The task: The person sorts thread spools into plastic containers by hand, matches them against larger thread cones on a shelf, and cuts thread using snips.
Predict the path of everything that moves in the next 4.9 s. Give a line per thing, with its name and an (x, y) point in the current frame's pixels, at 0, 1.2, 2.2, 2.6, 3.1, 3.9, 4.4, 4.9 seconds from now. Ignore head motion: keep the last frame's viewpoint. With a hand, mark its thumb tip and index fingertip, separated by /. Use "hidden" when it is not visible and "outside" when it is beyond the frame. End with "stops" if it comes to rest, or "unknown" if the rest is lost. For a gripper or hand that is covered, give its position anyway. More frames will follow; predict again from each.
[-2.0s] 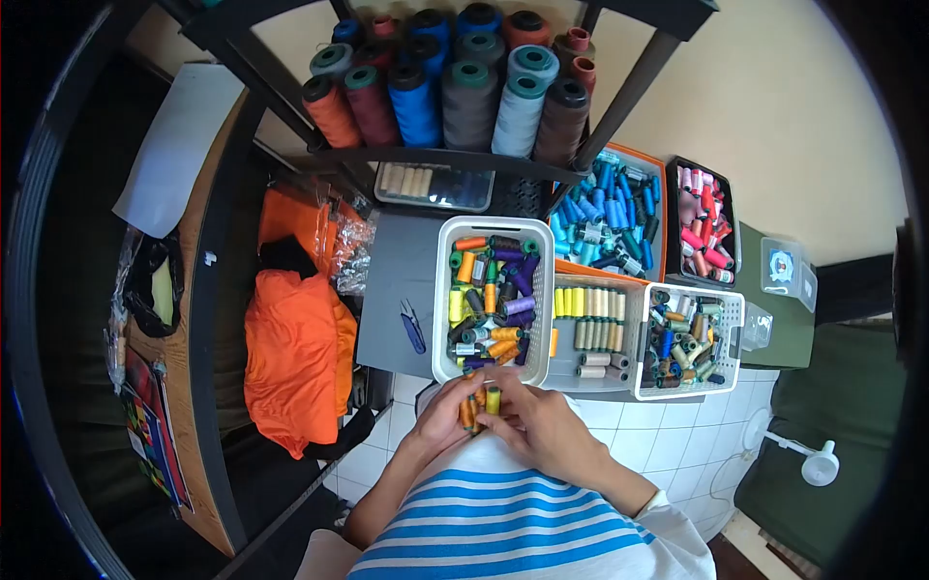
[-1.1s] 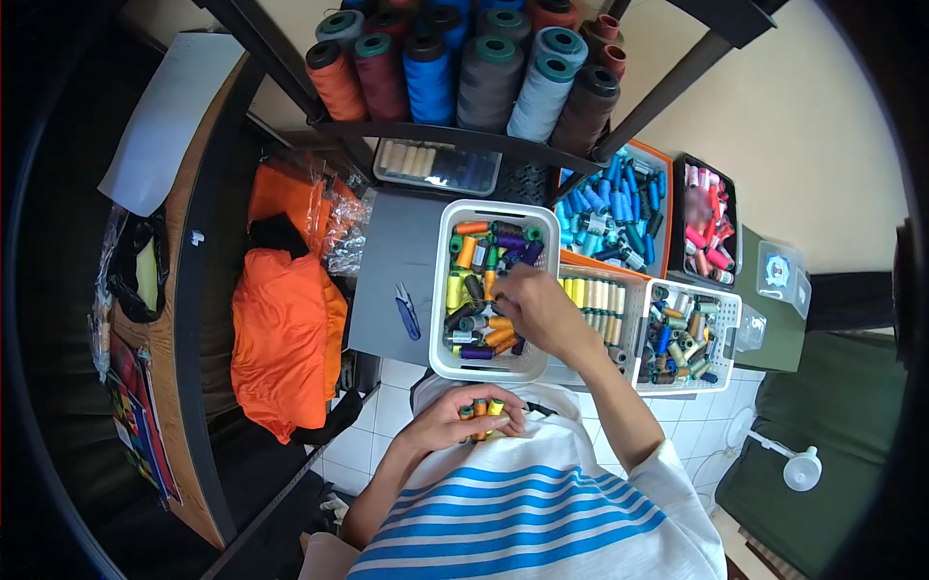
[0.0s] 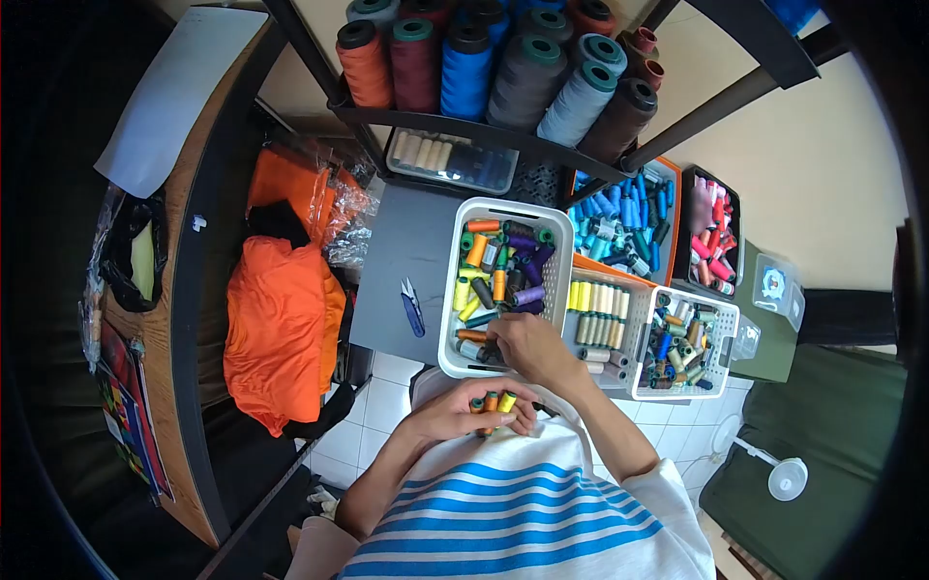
yellow thread spool: hidden hidden hidden hidden (517, 232) (567, 294) stops
left hand: (513, 423)/(534, 402) (517, 416)/(539, 391) (516, 406)/(542, 381) (518, 406)/(542, 384) (517, 413)/(541, 390) (511, 416)/(533, 396) (516, 412)/(537, 390) (512, 407)/(532, 383)
right hand: (504, 343)/(492, 334) (507, 270)/(500, 246) (512, 255)/(521, 250) (512, 249)/(510, 252) (507, 240)/(526, 244) (560, 305)/(574, 304) (573, 312)/(576, 288) (562, 317)/(572, 287)

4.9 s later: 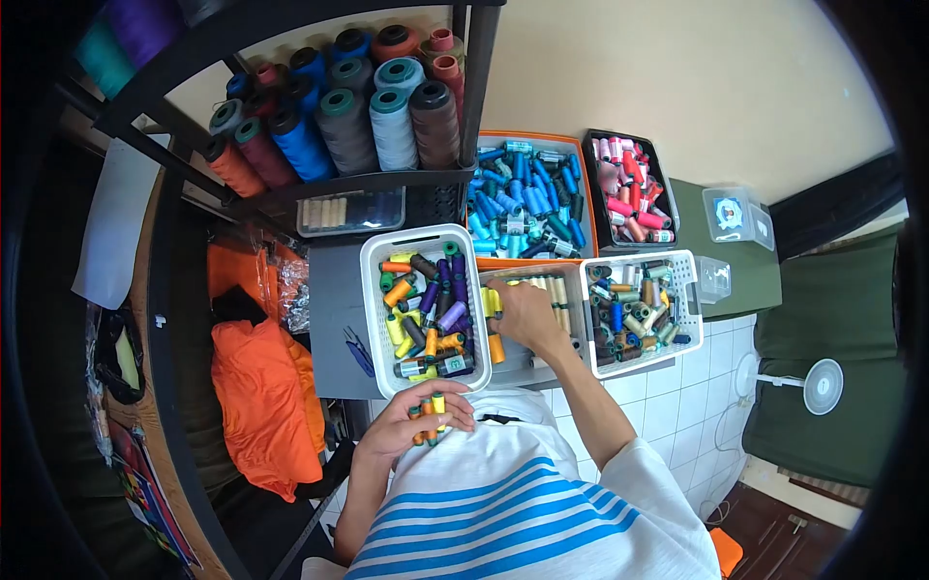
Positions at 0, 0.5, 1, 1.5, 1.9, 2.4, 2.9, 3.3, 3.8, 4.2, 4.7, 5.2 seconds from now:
bunch of yellow and orange thread spools: (431, 412) (431, 407) (431, 406) (430, 406) (427, 407) (414, 400) (431, 375) (444, 376) (434, 371) (403, 371) (416, 377) (414, 380)
yellow thread spool: (493, 300) (505, 296) (493, 307) (506, 309) (573, 295) (516, 343) (527, 362) (534, 357) (544, 349) hidden hidden hidden
orange thread spool: hidden hidden hidden hidden hidden hidden (431, 371) (447, 357) (507, 337) (505, 348) (497, 332) (498, 335)
left hand: (448, 418)/(465, 391) (447, 412)/(466, 386) (449, 413)/(468, 386) (448, 413)/(466, 387) (441, 408)/(460, 384) (422, 373)/(437, 364) (408, 343)/(443, 328) (415, 343)/(451, 341) (427, 341)/(440, 341) (400, 341)/(416, 341) (414, 351)/(430, 351) (412, 354)/(428, 354)
right hand: (496, 322)/(497, 290) (503, 322)/(506, 276) (487, 330)/(494, 289) (507, 333)/(505, 289) (556, 338)/(576, 252) (514, 365)/(515, 324) (503, 373)/(509, 348) (442, 399)/(451, 375) (504, 348)/(510, 336) (501, 357)/(515, 355) (496, 335)/(506, 332) (497, 356)/(506, 333)

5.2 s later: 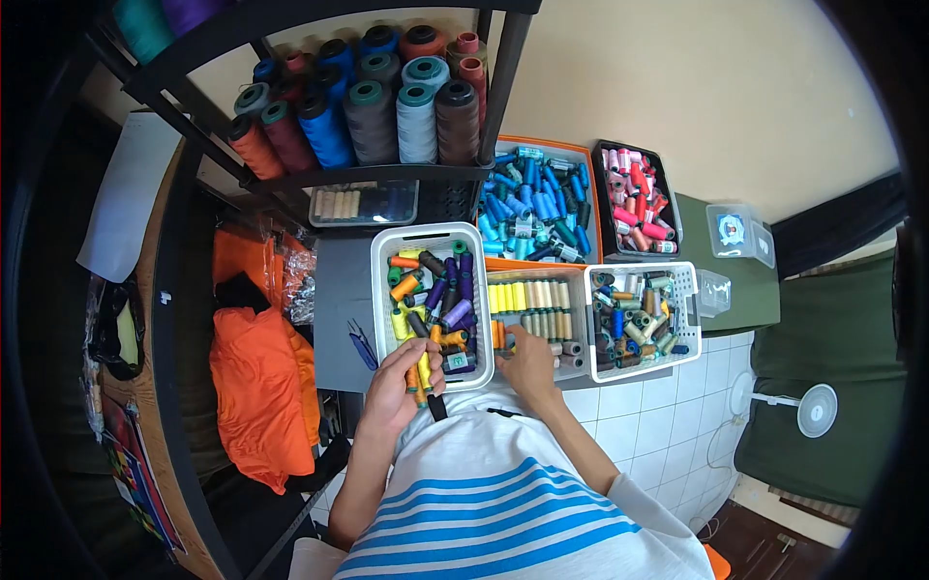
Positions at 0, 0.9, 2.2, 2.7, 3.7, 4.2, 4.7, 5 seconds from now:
bunch of yellow and orange thread spools: (418, 373) (462, 421) hidden hidden (423, 340) (457, 363) (415, 342) (403, 326)
yellow thread spool: hidden (494, 390) (525, 337) (547, 349) (489, 344) (556, 349) (731, 357) (616, 354)
orange thread spool: hidden (469, 393) (510, 332) stops
deep orange thread spool: (404, 262) (404, 262) (404, 262) (419, 282) (455, 326) (523, 346) (762, 345) (608, 319)
left hand: (417, 346)/(433, 347) (444, 362)/(484, 381) (406, 288)/(405, 284) (414, 267)/(419, 254) (457, 338)/(424, 308) (484, 358)/(488, 342) (440, 335)/(443, 330) (429, 316)/(431, 306)
right hand: (499, 355)/(509, 334) (456, 405)/(454, 373) (514, 332)/(519, 324) (530, 339)/(536, 333) (454, 341)/(457, 327) (510, 360)/(504, 333) (770, 333)/(766, 337) (620, 316)/(609, 309)

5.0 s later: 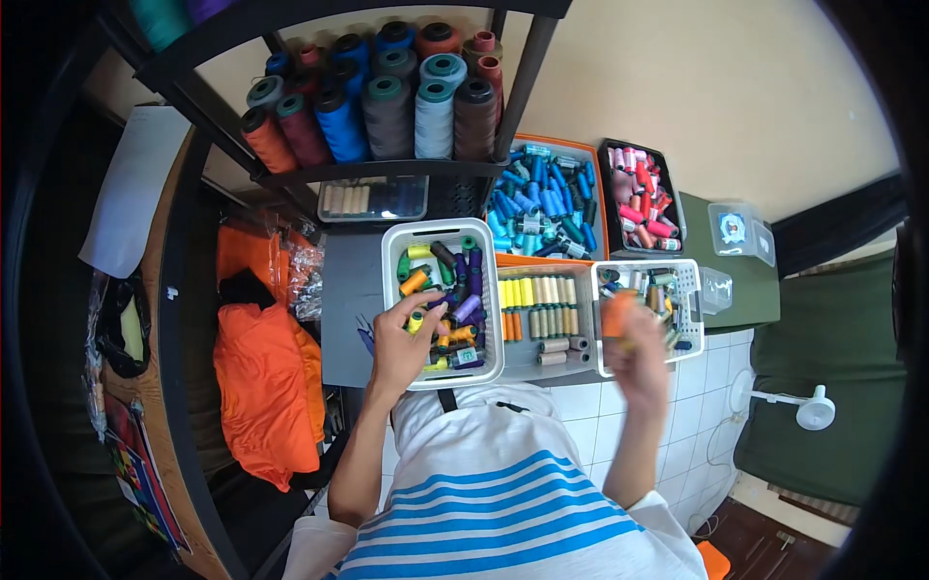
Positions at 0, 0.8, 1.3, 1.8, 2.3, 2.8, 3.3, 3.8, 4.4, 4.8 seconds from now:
bunch of yellow and orange thread spools: (415, 320) (436, 351) (444, 358) (465, 382) (492, 413) hidden hidden hidden (508, 403) (472, 407)
yellow thread spool: (626, 348) (536, 328) (530, 334) (527, 346) hidden hidden hidden hidden (529, 350) (560, 359)
deep orange thread spool: (618, 313) (524, 321) stops
left hand: (441, 311)/(443, 301) (461, 343)/(461, 333) (469, 352)/(468, 342) (489, 368)/(487, 363) (518, 401)/(514, 395) (539, 369)/(536, 359) (530, 344)/(526, 340) (534, 357)/(533, 346) (523, 365)/(537, 383) (461, 372)/(490, 369)
right hand: (629, 310)/(618, 304) (526, 324)/(533, 314) (526, 330)/(531, 323) (516, 348)/(516, 343) (539, 307)/(530, 294) (534, 309)/(532, 298) (547, 326)/(550, 318) (535, 335)/(542, 328) (513, 362)/(511, 352) (555, 359)/(546, 327)

